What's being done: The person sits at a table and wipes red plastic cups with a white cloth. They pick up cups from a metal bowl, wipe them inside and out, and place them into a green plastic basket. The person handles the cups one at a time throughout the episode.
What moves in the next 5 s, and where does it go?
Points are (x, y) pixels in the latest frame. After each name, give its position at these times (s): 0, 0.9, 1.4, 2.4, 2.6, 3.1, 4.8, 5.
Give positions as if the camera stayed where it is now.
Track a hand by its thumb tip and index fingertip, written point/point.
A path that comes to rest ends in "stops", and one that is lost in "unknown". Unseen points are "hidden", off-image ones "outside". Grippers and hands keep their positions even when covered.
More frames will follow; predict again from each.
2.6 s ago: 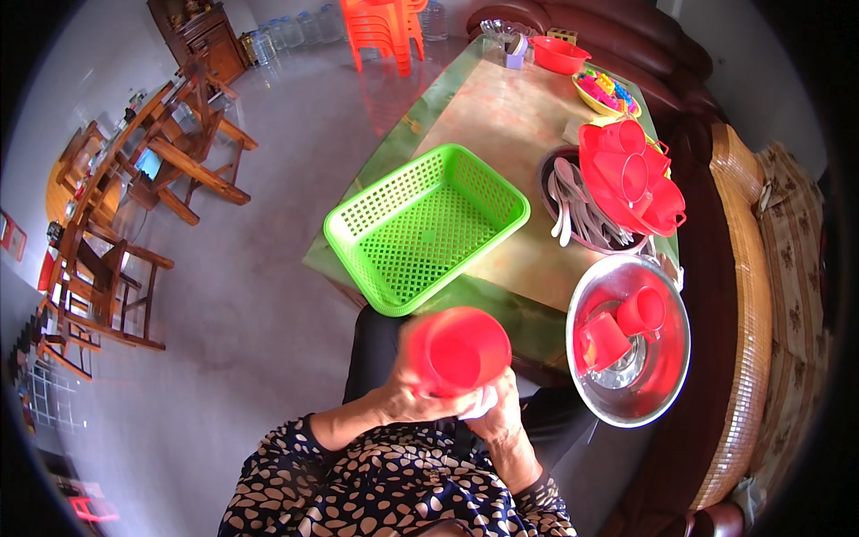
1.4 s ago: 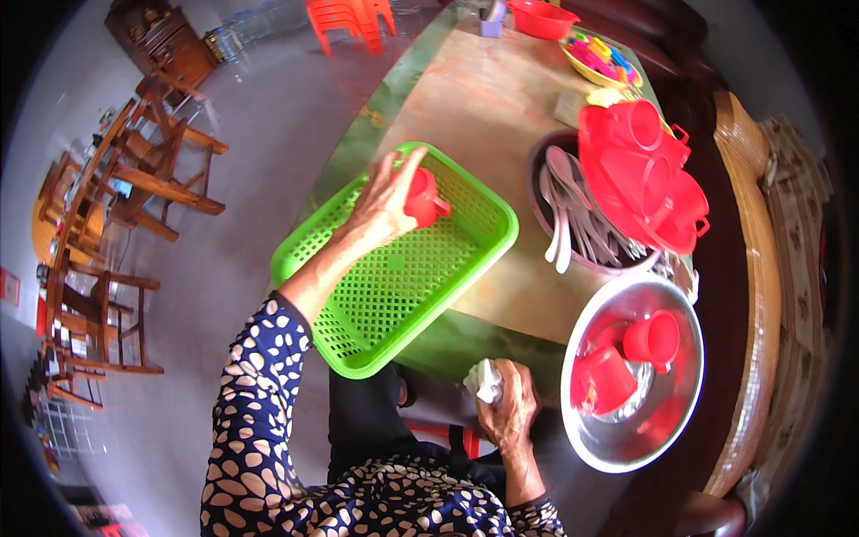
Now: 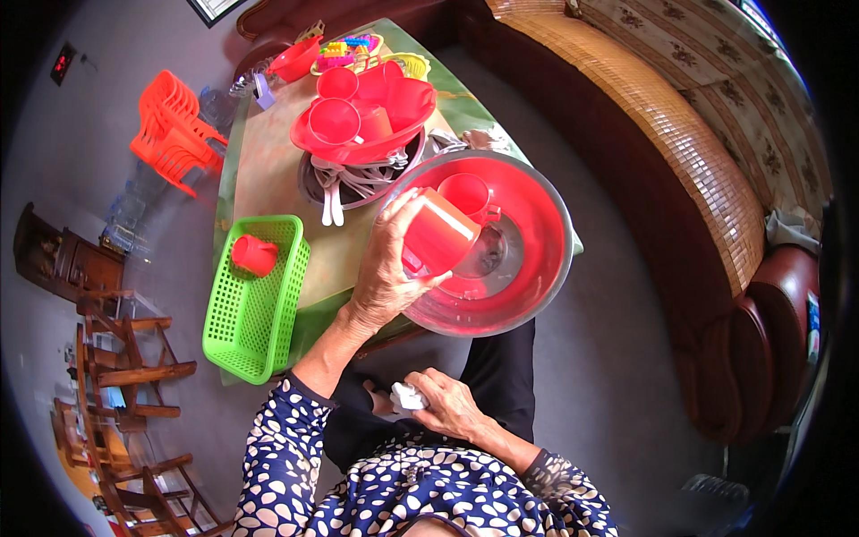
red plastic cup: (435, 235) (403, 286) (392, 297) (392, 332) (396, 335) (376, 322) (358, 335) (351, 340)
white cloth: (408, 396) (416, 321) (389, 349) (422, 313) (432, 307) (437, 314) (385, 346) (398, 318)
left hand: (443, 271)/(421, 198) (398, 303)/(422, 287) (412, 334)/(414, 303) (377, 332)/(394, 306) (370, 335)/(393, 308) (336, 322)/(355, 295) (372, 378)/(365, 345) (360, 371)/(359, 340)
right hand: (414, 408)/(409, 381) (419, 320)/(426, 287) (396, 356)/(387, 319) (426, 312)/(419, 287) (438, 291)/(424, 276) (411, 330)/(428, 282) (375, 363)/(367, 333) (392, 327)/(388, 301)

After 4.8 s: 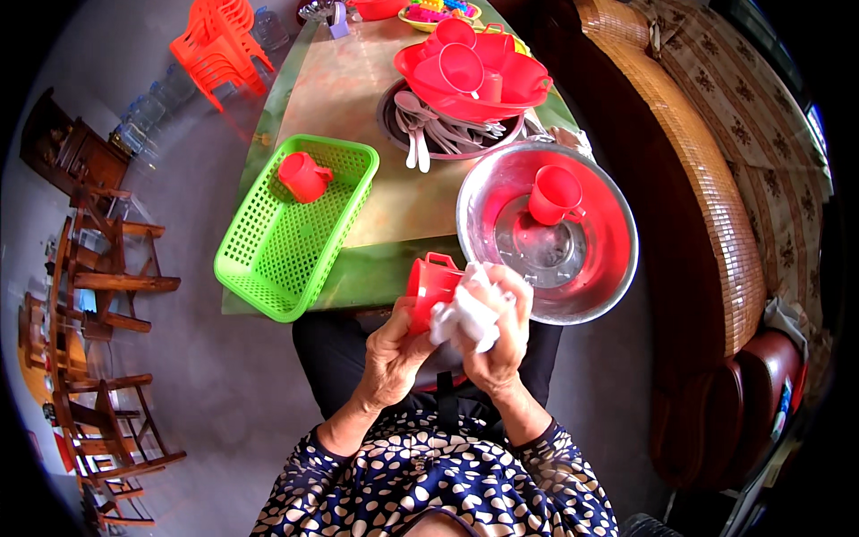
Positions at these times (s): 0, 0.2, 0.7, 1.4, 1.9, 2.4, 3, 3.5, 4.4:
red plastic cup: (435, 291) (432, 295) (405, 284) (407, 289) (402, 284) (435, 327) (414, 315) (400, 313) (383, 315)
white cloth: (472, 309) (490, 283) (457, 324) (477, 319) (468, 326) (473, 285) (451, 299) (457, 325) (436, 330)
left hand: (436, 340)/(435, 304) (431, 330)/(434, 297) (384, 302)/(387, 271) (382, 309)/(386, 277) (391, 314)/(386, 283) (440, 361)/(423, 332) (449, 346)/(390, 286) (429, 338)/(367, 281) (385, 331)/(386, 274)
right hand: (450, 325)/(460, 291) (481, 290)/(483, 263) (449, 327)/(463, 307) (469, 333)/(467, 303) (455, 341)/(457, 311) (472, 307)/(463, 284) (451, 321)/(442, 286) (459, 349)/(447, 316) (439, 355)/(429, 334)

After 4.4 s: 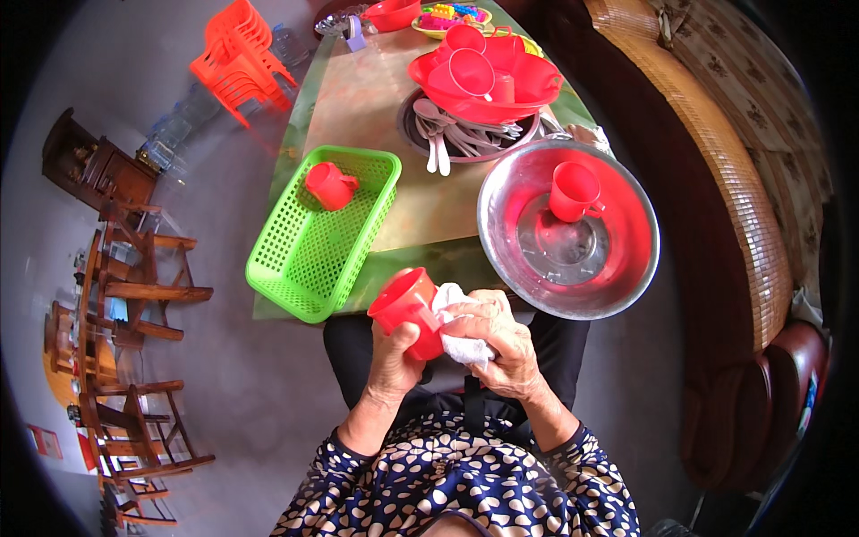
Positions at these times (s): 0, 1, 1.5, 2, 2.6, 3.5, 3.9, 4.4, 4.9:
red plastic cup: (408, 311) (411, 315) (428, 329) (412, 289) (422, 295) (427, 303) (418, 297) (358, 268) (302, 180)
white cloth: (459, 325) (464, 316) (475, 291) (457, 311) (478, 304) (473, 299) (478, 317) (422, 298) (440, 282)
left hand: (408, 326)/(411, 273) (381, 319)/(408, 269) (405, 345)/(420, 278) (373, 284)/(416, 258) (376, 293)/(420, 263) (399, 300)/(401, 268) (411, 305)/(388, 266) (354, 286)/(325, 246) (302, 193)/(282, 157)
right hand: (463, 350)/(451, 328) (453, 325)/(445, 295) (465, 311)/(452, 286) (436, 331)/(453, 287) (480, 334)/(468, 294) (481, 321)/(469, 283) (474, 332)/(462, 306) (422, 304)/(413, 281) (441, 291)/(436, 276)

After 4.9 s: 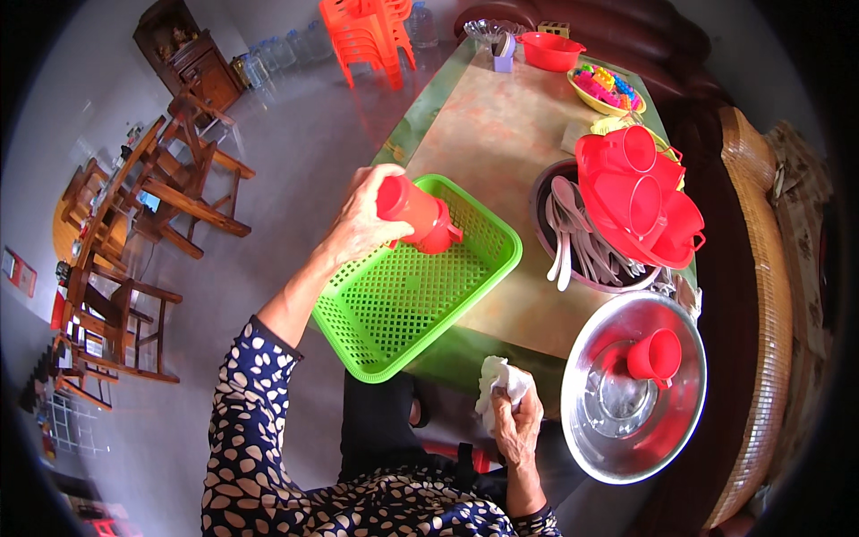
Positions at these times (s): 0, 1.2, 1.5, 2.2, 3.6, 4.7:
red plastic cup: (407, 208) (431, 210) stops
red plastic cup: (654, 356) (654, 356) (654, 356) (671, 360) (584, 431) (533, 442)
white cloth: (499, 384) (508, 417) (511, 435) (533, 454) (611, 459) (541, 489)
left hand: (404, 228)/(398, 175) (438, 232)/(434, 148) (568, 310)/(579, 296) (658, 360)/(655, 363) (571, 454)/(580, 440) (513, 485)/(536, 463)
right hand: (496, 393)/(498, 376) (504, 424)/(507, 404) (506, 448)/(507, 432) (528, 459)/(531, 442) (601, 459)/(620, 447) (530, 500)/(533, 487)

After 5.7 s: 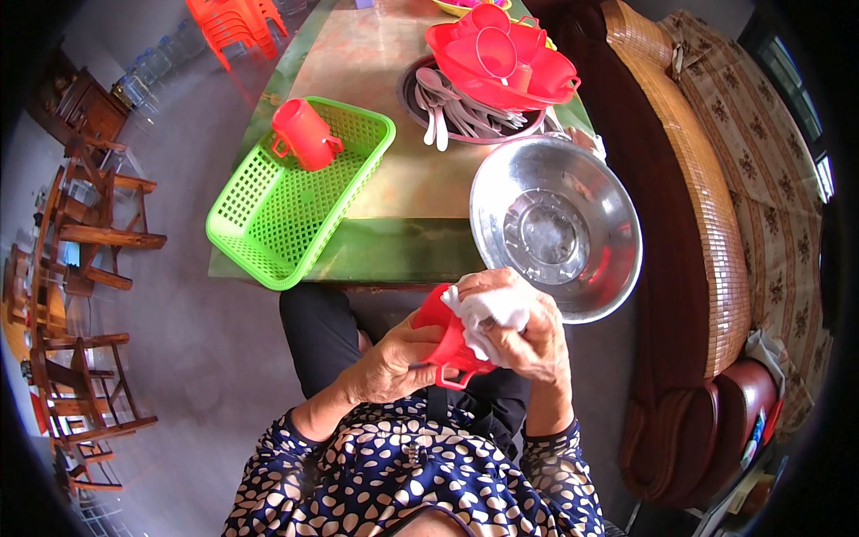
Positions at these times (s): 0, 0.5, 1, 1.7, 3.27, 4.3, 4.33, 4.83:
red plastic cup: (450, 336) (439, 317) (452, 321) (438, 314) (431, 304) (439, 338) (438, 338) (419, 301)
white cloth: (489, 315) (475, 321) (516, 303) (481, 294) (478, 313) (472, 313) (470, 309) (457, 324)
left hand: (457, 379)/(468, 358) (454, 362)/(462, 337) (460, 366)/(464, 343) (446, 351)/(449, 332) (435, 337)/(441, 304) (451, 377)/(466, 356) (450, 378)/(467, 355) (419, 333)/(424, 299)
right hand: (484, 329)/(471, 297) (481, 337)/(465, 309) (497, 316)/(499, 282) (477, 313)/(469, 280) (461, 328)/(470, 291) (463, 319)/(450, 289) (462, 312)/(449, 288) (455, 337)/(451, 309)

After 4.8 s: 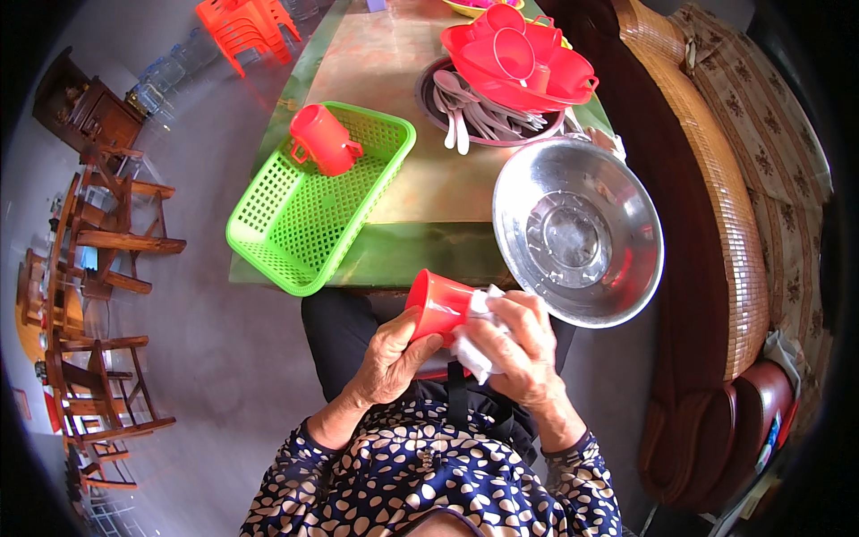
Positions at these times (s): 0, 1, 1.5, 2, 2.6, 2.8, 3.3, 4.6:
red plastic cup: (440, 307) (427, 306) (428, 313) (421, 308) (441, 311) (428, 290) (421, 309) (422, 320)
white cloth: (478, 330) (473, 311) (463, 295) (472, 304) (491, 309) (481, 305) (460, 286) (475, 309)
left hand: (440, 339)/(445, 305) (434, 342)/(444, 305) (452, 357)/(459, 329) (440, 347)/(441, 318) (430, 343)/(426, 301) (407, 312)/(392, 253) (399, 308)/(393, 252) (445, 365)/(414, 277)
right hand: (477, 342)/(473, 315) (455, 328)/(467, 296) (458, 308)/(453, 282) (466, 323)/(462, 295) (499, 291)/(480, 274) (476, 312)/(476, 284) (448, 302)/(454, 277) (463, 317)/(468, 294)

